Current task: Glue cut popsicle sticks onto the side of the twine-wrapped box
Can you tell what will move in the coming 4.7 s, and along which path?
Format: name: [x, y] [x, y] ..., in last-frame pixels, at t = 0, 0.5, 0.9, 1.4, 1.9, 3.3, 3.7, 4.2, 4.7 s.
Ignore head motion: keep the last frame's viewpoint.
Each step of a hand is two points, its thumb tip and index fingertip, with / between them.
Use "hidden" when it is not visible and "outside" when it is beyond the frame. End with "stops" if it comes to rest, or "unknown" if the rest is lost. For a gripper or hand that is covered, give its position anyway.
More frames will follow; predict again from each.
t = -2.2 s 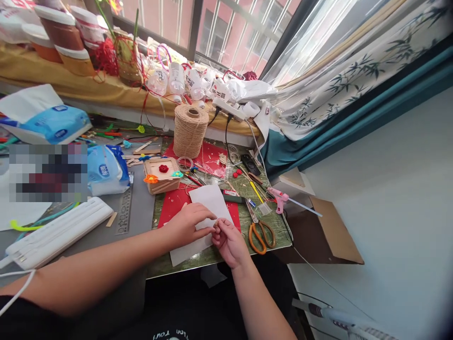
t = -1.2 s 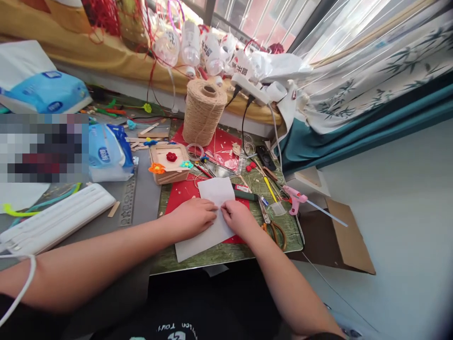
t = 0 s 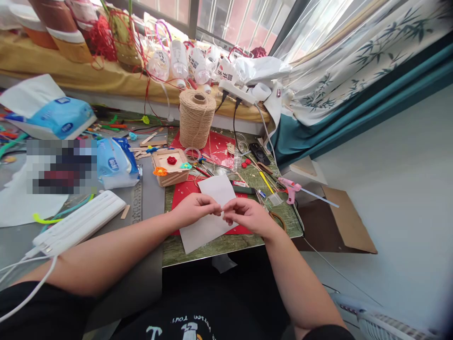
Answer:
left hand: [219, 210]/[218, 215] [215, 218]/[219, 218] [222, 216]/[223, 206] [221, 216]/[220, 216] [214, 217]/[216, 214] [214, 217]/[219, 215] [220, 217]/[222, 210] [225, 224]/[230, 209] [222, 213]/[228, 197]
right hand: [226, 214]/[223, 210] [223, 205]/[222, 209] [228, 207]/[230, 209] [226, 218]/[226, 218] [227, 206]/[225, 207] [226, 207]/[226, 210] [231, 210]/[228, 211] [227, 215]/[228, 202] [226, 208]/[223, 209]

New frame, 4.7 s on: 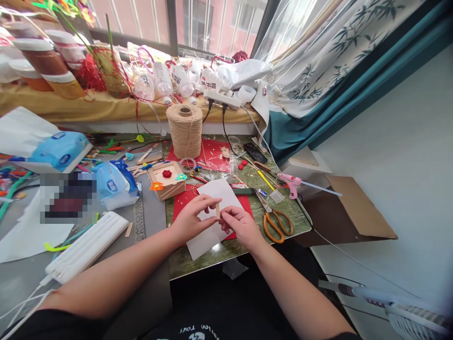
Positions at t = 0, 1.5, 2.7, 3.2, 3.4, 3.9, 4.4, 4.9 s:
short cut popsicle stick: [218, 211] hidden [231, 226] [225, 233] [226, 239] [225, 248] [228, 246] [230, 248]
left hand: [219, 219]/[224, 202] [223, 230]/[231, 221] [234, 235]/[227, 228] [230, 255]/[240, 231] [225, 257]/[238, 232] [170, 190]/[169, 183] [171, 193]/[164, 162] [167, 181]/[158, 154]
right hand: [222, 213]/[221, 215] [230, 209]/[232, 212] [231, 225]/[237, 224] [223, 238]/[227, 238] [225, 244]/[227, 242] [226, 247]/[226, 244] [230, 245]/[228, 241] [233, 246]/[230, 240]

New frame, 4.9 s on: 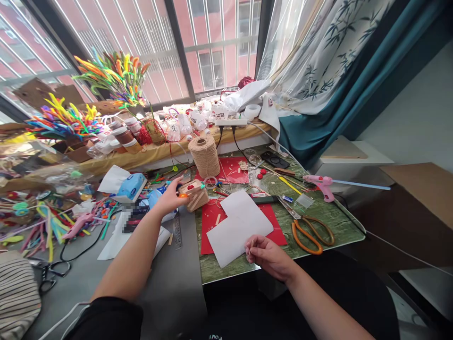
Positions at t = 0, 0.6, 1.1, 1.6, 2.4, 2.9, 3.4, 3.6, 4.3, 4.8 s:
short cut popsicle stick: [248, 253] [230, 232] [214, 224] [211, 225] [213, 224] [215, 224] stops
twine-wrapped box with flowers: [194, 195] [213, 222] [208, 218] stops
left hand: [192, 198]/[185, 178] [208, 216]/[210, 207] [202, 230]/[203, 224] [206, 236]/[207, 230] [210, 242]/[212, 236] [211, 241]/[213, 237] [194, 214]/[195, 208] [202, 215]/[205, 210] [202, 218]/[204, 216] [197, 216]/[199, 213]
right hand: [251, 251]/[248, 246] [232, 228]/[236, 227] [216, 220]/[219, 221] [217, 222]/[213, 220] [219, 221]/[214, 222] [225, 241]/[211, 227] [225, 242]/[212, 228] [225, 242]/[212, 229] [222, 243]/[208, 231] [223, 242]/[208, 232]

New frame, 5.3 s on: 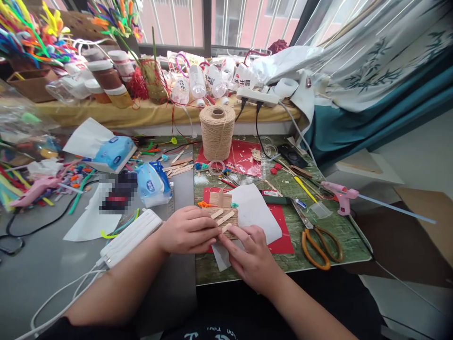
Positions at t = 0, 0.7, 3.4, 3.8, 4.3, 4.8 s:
pink hot glue gun: [341, 195] [341, 195] [403, 253] [263, 256] stops
left hand: [213, 241]/[220, 235] [217, 239]/[224, 235] [218, 233]/[220, 233] [219, 229]/[213, 236] [217, 227]/[211, 234] [216, 228]/[214, 231]
right hand: [233, 250]/[220, 235] [237, 252]/[230, 234] [365, 250]/[347, 215] [257, 261]/[261, 267] [256, 256]/[253, 256] [252, 257]/[248, 252]

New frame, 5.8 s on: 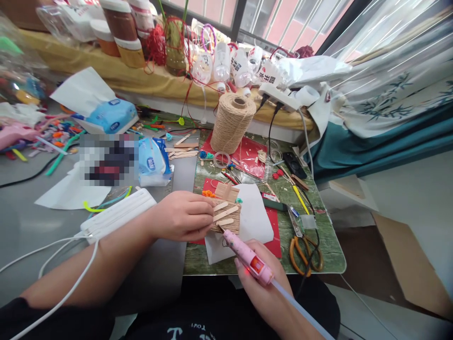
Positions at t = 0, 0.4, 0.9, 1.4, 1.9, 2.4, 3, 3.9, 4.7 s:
left hand: [209, 228]/[214, 230] [211, 232]/[218, 233] [213, 235]/[215, 229] stops
right hand: [238, 259]/[235, 256] [238, 257]/[239, 264] [239, 258]/[242, 266] [238, 258]/[241, 267] [240, 258]/[243, 267] [241, 257]/[245, 268] [243, 258]/[247, 268] stops

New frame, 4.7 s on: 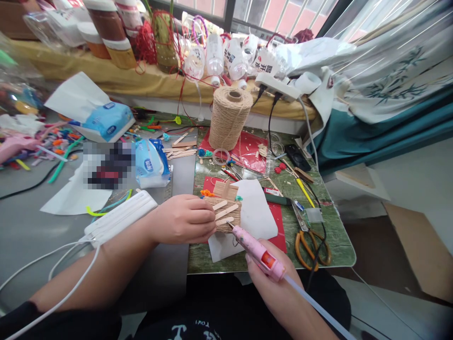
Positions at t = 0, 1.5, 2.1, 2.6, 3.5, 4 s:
pink hot glue gun: [258, 252] [263, 251] [265, 259] [324, 229] [372, 212] [349, 206]
left hand: [215, 234]/[216, 229] [214, 232]/[214, 230] [214, 232]/[216, 230] [212, 228]/[215, 227] [206, 211]/[201, 216] [205, 209]/[204, 214]
right hand: [248, 256]/[252, 264] [255, 254]/[257, 263] [257, 260]/[253, 262] [302, 225]/[308, 211] [360, 213]/[363, 219] [339, 205]/[338, 212]

